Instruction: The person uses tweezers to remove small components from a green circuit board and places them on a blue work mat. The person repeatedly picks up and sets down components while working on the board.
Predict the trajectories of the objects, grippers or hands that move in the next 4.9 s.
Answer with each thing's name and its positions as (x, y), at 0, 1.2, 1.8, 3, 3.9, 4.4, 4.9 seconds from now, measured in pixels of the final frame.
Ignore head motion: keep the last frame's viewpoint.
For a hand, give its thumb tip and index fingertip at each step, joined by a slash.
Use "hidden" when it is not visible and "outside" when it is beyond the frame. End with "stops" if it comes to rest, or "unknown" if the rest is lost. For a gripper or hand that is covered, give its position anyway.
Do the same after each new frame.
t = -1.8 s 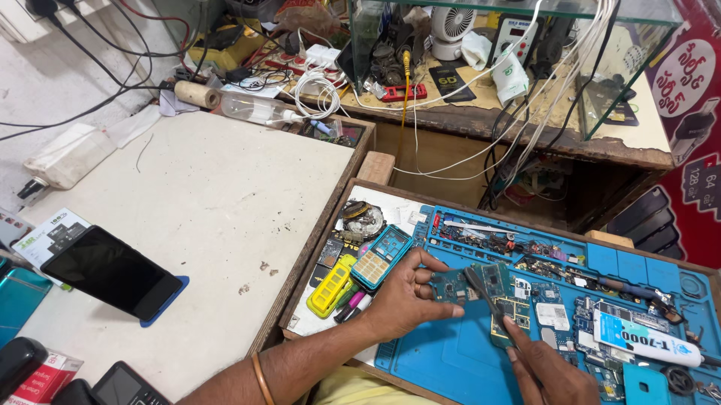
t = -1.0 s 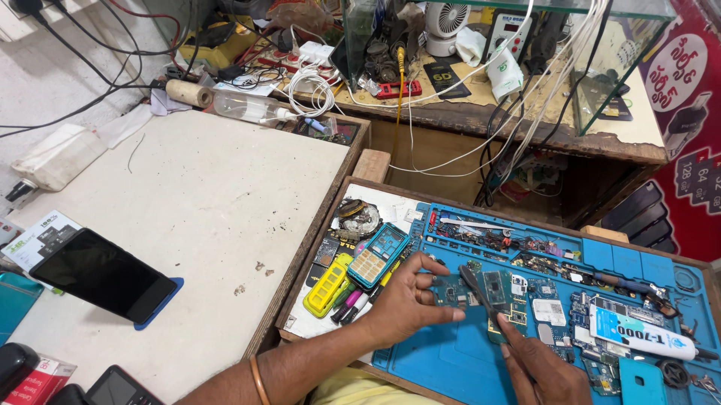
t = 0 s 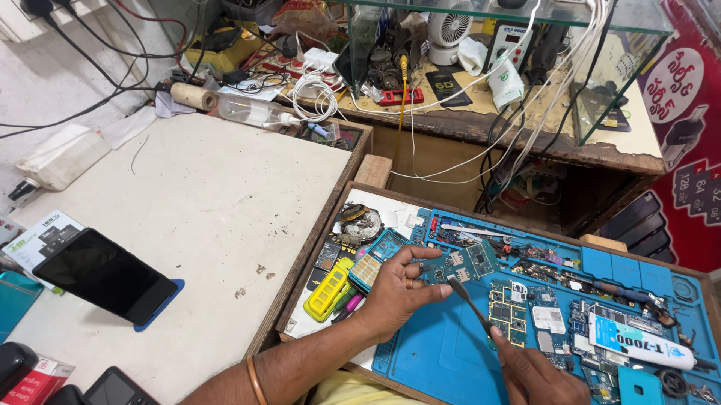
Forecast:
green phone circuit board with keypad side: (458, 264) (460, 267) (476, 292) (471, 279) (475, 287) stops
dark cleaning toothbrush: (482, 318) (486, 318) (504, 314) (492, 313) stops
left hand: (446, 290)/(439, 254) (441, 283)/(443, 255) (454, 303)/(464, 274) (450, 291)/(455, 262) (452, 299)/(461, 269) (448, 294)/(456, 266) (452, 296)/(462, 268)
right hand: (501, 365)/(495, 328) (501, 361)/(497, 324) (516, 356)/(515, 319) (503, 356)/(501, 323) (509, 359)/(506, 327) stops

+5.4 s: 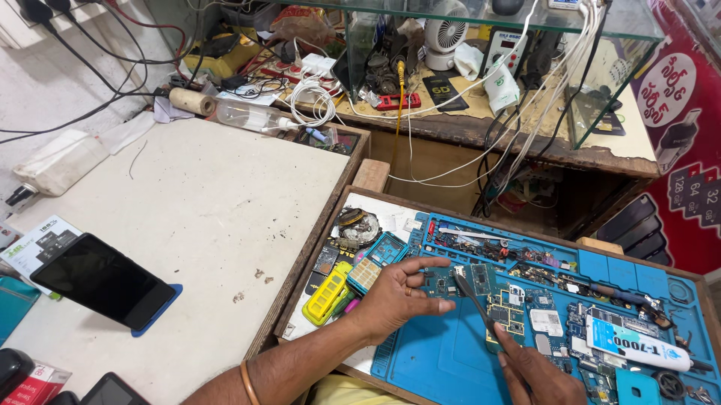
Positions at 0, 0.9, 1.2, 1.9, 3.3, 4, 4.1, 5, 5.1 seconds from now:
green phone circuit board with keypad side: (456, 280) (468, 287) (467, 285) (482, 325) (482, 331) (485, 329) (484, 331) (480, 333) (479, 333)
dark cleaning toothbrush: (484, 315) (496, 313) (509, 308) (536, 308) (531, 306) (538, 310) (537, 311) stops
left hand: (449, 310)/(451, 262) (451, 316)/(458, 270) (448, 315)/(453, 268) (447, 342)/(466, 301) (446, 351)/(454, 302) (449, 344)/(458, 294) (447, 341)/(455, 291) (442, 347)/(449, 298) (442, 347)/(449, 299)
right hand: (502, 360)/(499, 324) (509, 358)/(508, 322) (521, 351)/(522, 317) (523, 369)/(538, 327) (512, 361)/(527, 327) (510, 367)/(528, 327) (510, 374)/(527, 330) (504, 370)/(523, 329) (503, 372)/(523, 329)

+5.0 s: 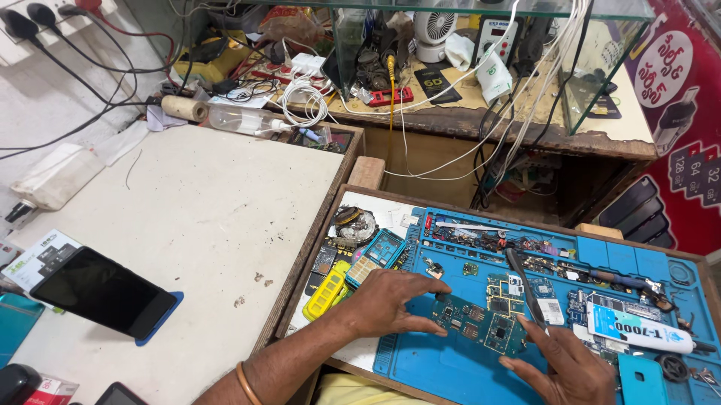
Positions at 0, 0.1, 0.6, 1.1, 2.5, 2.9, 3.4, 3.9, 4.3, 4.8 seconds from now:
green phone circuit board with keypad side: (478, 323) (477, 323) (479, 324) (476, 323) (478, 329) (479, 340) (483, 329) stops
dark cleaning toothbrush: (532, 301) (531, 302) (531, 300) (530, 301) (533, 300) (521, 311) (549, 293) (544, 292) (542, 292) (537, 291)
left hand: (440, 339)/(446, 290) (440, 339)/(445, 291) (440, 338)/(446, 290) (439, 338)/(445, 291) (439, 345)/(446, 297) (452, 318)/(439, 325) (451, 296)/(436, 319) (460, 311)/(461, 302) (460, 341)/(465, 294) (455, 348)/(459, 296)
right hand: (503, 359)/(521, 317) (502, 360)/(521, 317) (503, 363)/(521, 321) (501, 360)/(520, 317) (501, 365)/(517, 323) (521, 350)/(520, 343) (506, 366)/(528, 314) (503, 356)/(524, 323) (502, 358)/(524, 323) (500, 365)/(521, 322)

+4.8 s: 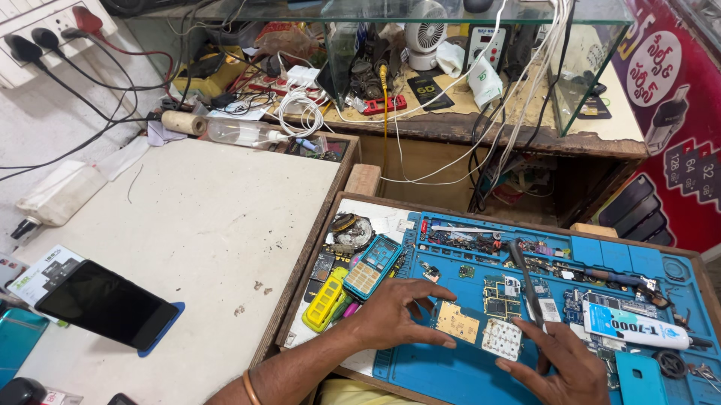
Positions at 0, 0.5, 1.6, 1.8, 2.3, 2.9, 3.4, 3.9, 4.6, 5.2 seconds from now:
green phone circuit board with keypad side: (479, 331) (477, 327) (460, 272) (461, 269) (456, 275) (465, 281) (472, 296) (444, 256) (462, 291) (473, 327)
dark cleaning toothbrush: (531, 291) (528, 303) (497, 307) (499, 303) (498, 304) (517, 295) (512, 300) (505, 304) (510, 303) (529, 297)
left hand: (449, 349)/(453, 298) (448, 310)/(442, 324) (440, 301)/(447, 278) (441, 297)/(448, 270) (436, 294)/(440, 262) (439, 297)/(446, 269) (444, 307)/(455, 281) (417, 270)/(424, 245) (433, 298)/(445, 274) (441, 322)/(459, 303)
right hand: (497, 366)/(516, 323) (525, 342)/(521, 338) (513, 348)/(503, 311) (515, 348)/(509, 315) (512, 342)/(508, 310) (531, 339)/(528, 306) (524, 344)/(521, 308) (519, 347)/(516, 314) (524, 346)/(519, 311) (504, 360)/(524, 312)

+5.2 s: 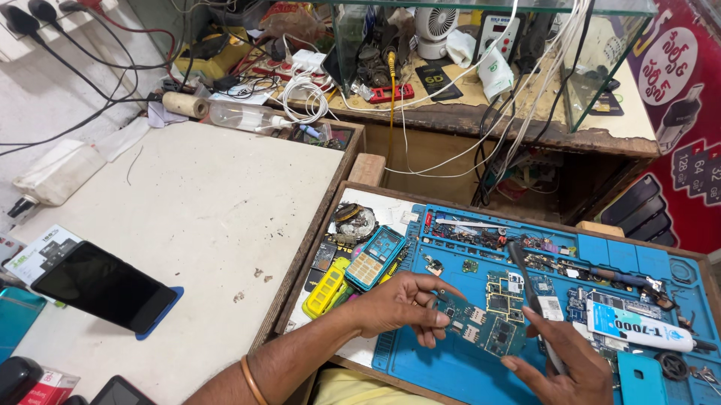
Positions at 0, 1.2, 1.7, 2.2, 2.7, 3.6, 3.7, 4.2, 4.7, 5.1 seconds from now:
green phone circuit board with keypad side: (475, 324) (476, 331) (446, 272) (438, 262) (440, 263) (387, 196) (406, 207) (453, 318) (450, 315) (448, 322)
dark cleaning toothbrush: (532, 295) (525, 301) (506, 306) (500, 304) (501, 306) (529, 290) (532, 290) (556, 285) stops
left hand: (443, 319)/(461, 300) (443, 353)/(448, 299) (429, 302)/(419, 256) (426, 292)/(412, 251) (430, 294)/(416, 251) (359, 217)/(387, 227) (385, 232)/(399, 236) (432, 339)/(434, 292) (428, 318)/(445, 281) (432, 287)/(433, 275)
right hand: (506, 357)/(526, 310) (504, 365)/(521, 323) (529, 340)/(527, 316) (521, 343)/(510, 314) (518, 346)/(512, 313) (540, 331)/(542, 303) (542, 329)/(542, 301) (556, 327)/(552, 301) stops

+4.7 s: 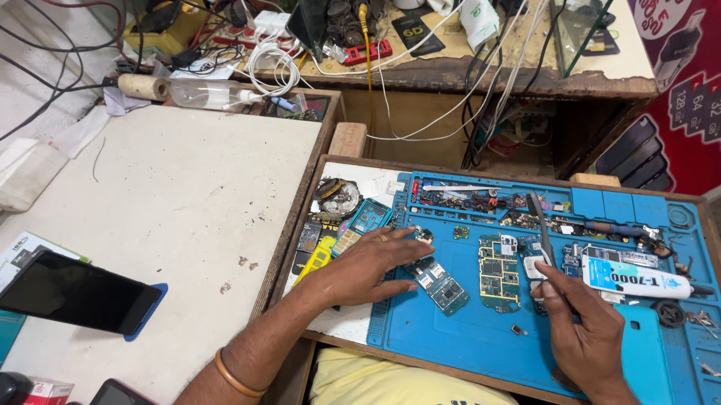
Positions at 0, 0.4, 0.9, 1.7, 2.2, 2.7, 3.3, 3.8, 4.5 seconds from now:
dark cleaning toothbrush: (546, 246) (547, 250) (539, 249) (495, 271) (477, 282) (475, 292) (475, 291) (475, 291) (478, 286)
tiny green circuit board piece: (461, 233) (461, 233) (461, 233) (426, 229) (437, 250) (430, 257) (443, 265) (441, 259) (434, 254)
left hand: (413, 291)/(429, 251) (417, 258)/(417, 245) (457, 243)/(451, 229) (419, 245)/(424, 220) (431, 275)/(438, 242) (423, 276)/(425, 250) (438, 285)/(442, 260) (435, 279)/(437, 255) (434, 269)/(432, 253)
right hand: (547, 291)/(542, 264) (546, 293)/(542, 266) (543, 291)/(537, 266) (513, 310)/(508, 275) (494, 318)/(490, 287) (498, 328)/(490, 295) (496, 328)/(489, 297) (494, 330)/(488, 299) (497, 324)/(492, 290)

